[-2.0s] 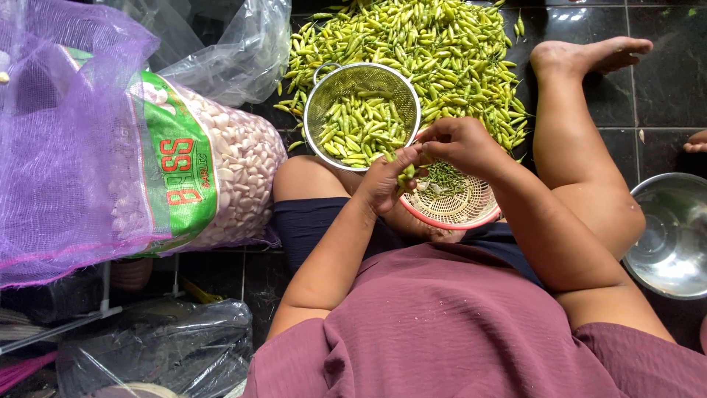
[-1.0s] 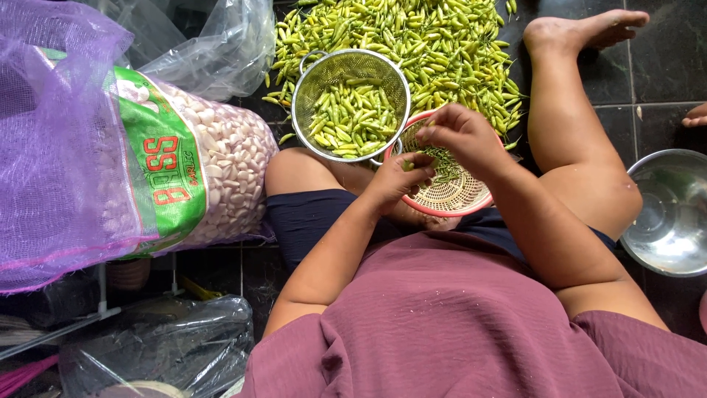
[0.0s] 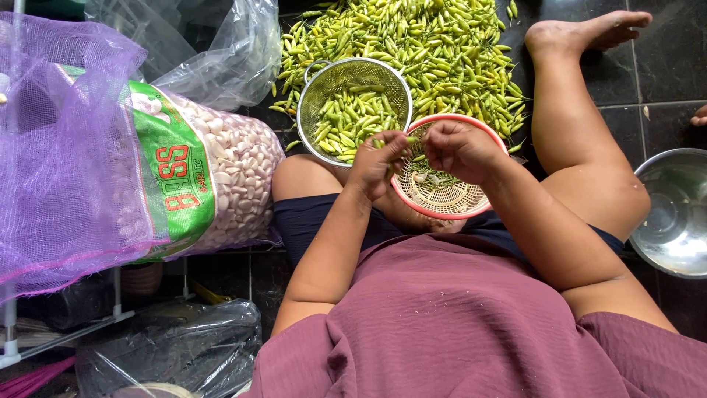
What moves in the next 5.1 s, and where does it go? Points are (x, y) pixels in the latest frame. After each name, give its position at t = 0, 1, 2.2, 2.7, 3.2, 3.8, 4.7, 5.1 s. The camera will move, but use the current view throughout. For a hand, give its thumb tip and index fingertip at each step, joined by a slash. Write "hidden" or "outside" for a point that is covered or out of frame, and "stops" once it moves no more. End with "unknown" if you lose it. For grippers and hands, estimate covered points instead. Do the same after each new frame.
handful of green chilies: (395, 153) (404, 161) (424, 172) (413, 149) (388, 151) (415, 164) hidden hidden
left hand: (407, 136)/(404, 135) (408, 135)/(405, 124) (436, 160)/(435, 170) (412, 141)/(417, 150) (373, 120)/(394, 118) (407, 138)/(431, 133) (398, 141)/(381, 115) (416, 134)/(410, 115)
right hand: (431, 133)/(430, 136) (415, 167)/(416, 157) (452, 171)/(449, 173) (456, 146)/(463, 147) (430, 154)/(427, 143) (425, 174)/(425, 169) (446, 164)/(448, 168) (445, 103)/(448, 92)

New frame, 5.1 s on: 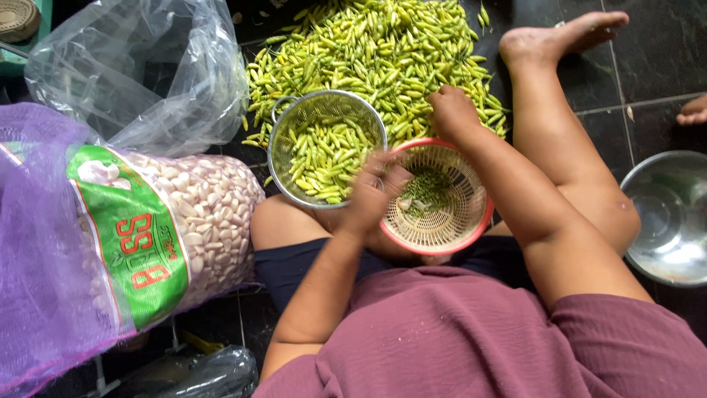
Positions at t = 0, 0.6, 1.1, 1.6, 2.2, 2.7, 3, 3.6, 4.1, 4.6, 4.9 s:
small bunch of green chilies: hidden (425, 152) (434, 182) (425, 179) (427, 232) (402, 190) (415, 200) (417, 201) (418, 185) (421, 197) (410, 186)
left hand: (400, 174)/(392, 152) (434, 150)/(428, 143) (431, 172)/(432, 178) (423, 172)/(423, 178) (428, 219)/(436, 219) (415, 182)/(411, 186) (414, 180)/(415, 188) (423, 186)/(420, 184) (414, 178)/(415, 183) (423, 185)/(421, 182) (422, 181)/(417, 179)
right hand: (429, 117)/(432, 105) (436, 162)/(437, 156) (442, 178)/(441, 182) (435, 183)/(439, 184) (413, 177)/(412, 169) (422, 187)/(420, 187) (428, 192)/(426, 195) (415, 118)/(419, 117) (429, 181)/(430, 182) (397, 143)/(398, 136) (409, 125)/(415, 122)

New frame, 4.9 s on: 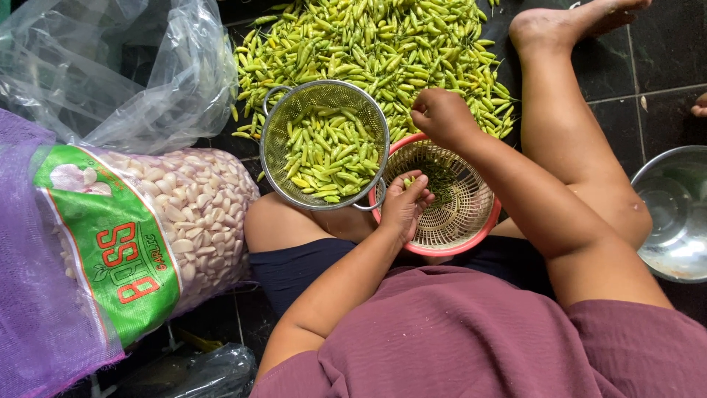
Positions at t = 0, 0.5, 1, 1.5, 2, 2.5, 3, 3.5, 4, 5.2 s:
small bunch of green chilies: (411, 182) (421, 190) (430, 198) (428, 199) hidden hidden hidden hidden hidden hidden
green chili pepper: hidden hidden hidden hidden hidden hidden (424, 166) (431, 199) (411, 192) (424, 189)
left hand: (424, 178)/(418, 175) (433, 183)/(430, 189) (430, 178)/(429, 182) (445, 201)/(440, 192) (368, 163)/(347, 138) (449, 234)/(452, 216) (428, 174)/(424, 166) (426, 192)/(429, 190) (433, 182)/(422, 177) (439, 186)/(433, 185)
right hand: (411, 116)/(417, 113) (420, 163)/(422, 159) (414, 120)/(418, 116) (445, 177)/(444, 181) (418, 132)/(418, 129) (399, 76)/(399, 75) (436, 162)/(437, 164) (425, 140)/(431, 147) (426, 142)/(430, 141) (449, 190)/(451, 190)

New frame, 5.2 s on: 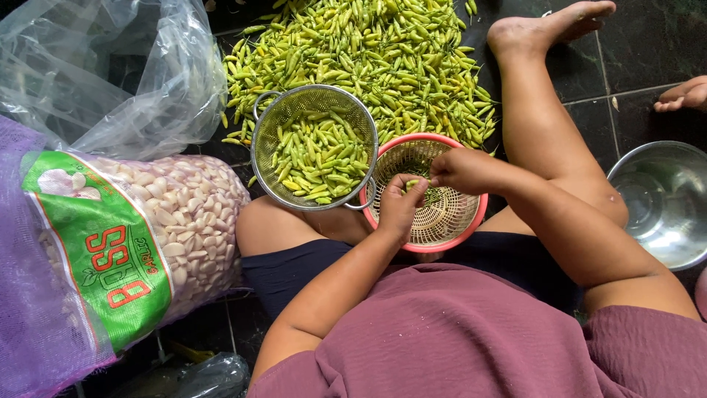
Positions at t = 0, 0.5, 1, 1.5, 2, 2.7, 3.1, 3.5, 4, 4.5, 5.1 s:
green chili pepper: hidden hidden hidden (423, 136) (421, 156) (418, 187) (377, 164) hidden hidden hidden hidden
left hand: (426, 181)/(421, 180) (351, 152)/(331, 133) (436, 186)/(434, 173) (428, 184)/(415, 164) (421, 194)/(424, 185) (431, 187)/(431, 190) (386, 173)/(380, 159) (406, 187)/(399, 166) (424, 187)/(420, 182) (427, 204)/(419, 194) (345, 156)/(323, 134)
right hand: (436, 184)/(438, 185) (430, 123)/(436, 116) (436, 115)/(434, 111) (427, 126)/(425, 129) (433, 162)/(423, 167) (430, 173)/(432, 175) (420, 150)/(422, 146) (416, 107)/(418, 103) (424, 193)/(427, 198) (425, 189)/(424, 189) (434, 112)/(434, 105)

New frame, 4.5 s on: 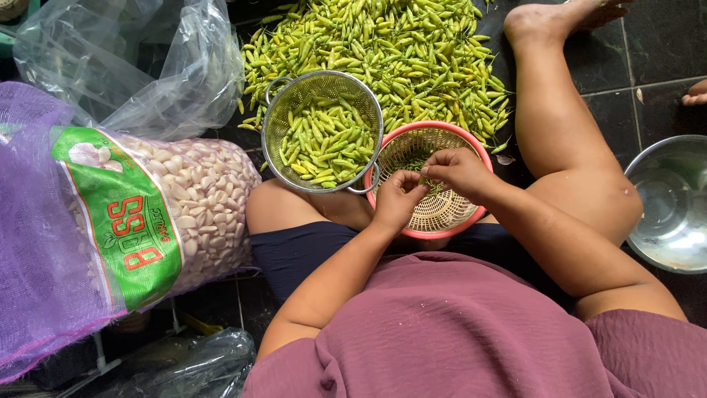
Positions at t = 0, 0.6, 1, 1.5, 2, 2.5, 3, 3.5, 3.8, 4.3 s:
green chili pepper: hidden hidden hidden (412, 164) (403, 161) (393, 177) hidden hidden hidden hidden
green chili pepper: hidden hidden hidden hidden hidden hidden hidden hidden (448, 97) (416, 160)
left hand: (428, 188)/(420, 179) (343, 136)/(322, 114) (421, 164)/(412, 139) (412, 163)/(411, 156) (411, 163)/(403, 158) (411, 172)/(403, 162) (418, 184)/(420, 176) (351, 142)/(337, 119) (401, 150)/(390, 127) (409, 153)/(408, 153)
right hand: (426, 173)/(425, 174) (439, 99)/(439, 93) (440, 87)/(443, 78) (427, 169)/(417, 163) (421, 179)/(422, 162) (426, 160)/(423, 153) (425, 168)/(425, 168) (446, 106)/(452, 95) (447, 100)/(448, 95) (427, 162)/(423, 158)

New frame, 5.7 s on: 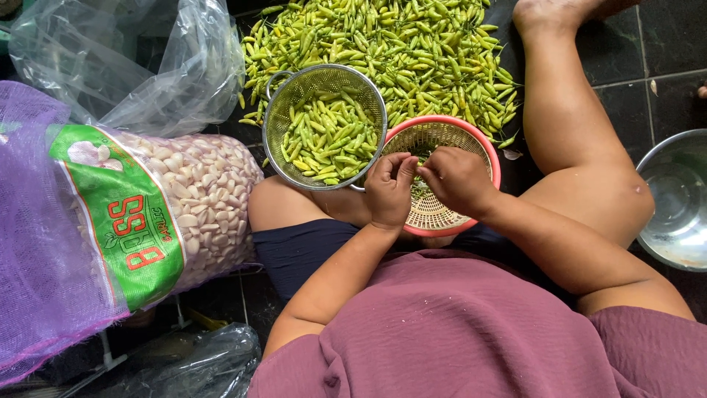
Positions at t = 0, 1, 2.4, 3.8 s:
green chili pepper: hidden hidden (414, 166) (409, 146)
left hand: (412, 157)/(407, 156) (391, 146)/(387, 136) (417, 162)/(417, 157) (410, 155)/(408, 147)
right hand: (423, 169)/(430, 170) (441, 98)/(448, 90) (422, 175)/(431, 175) (413, 145)/(413, 143)

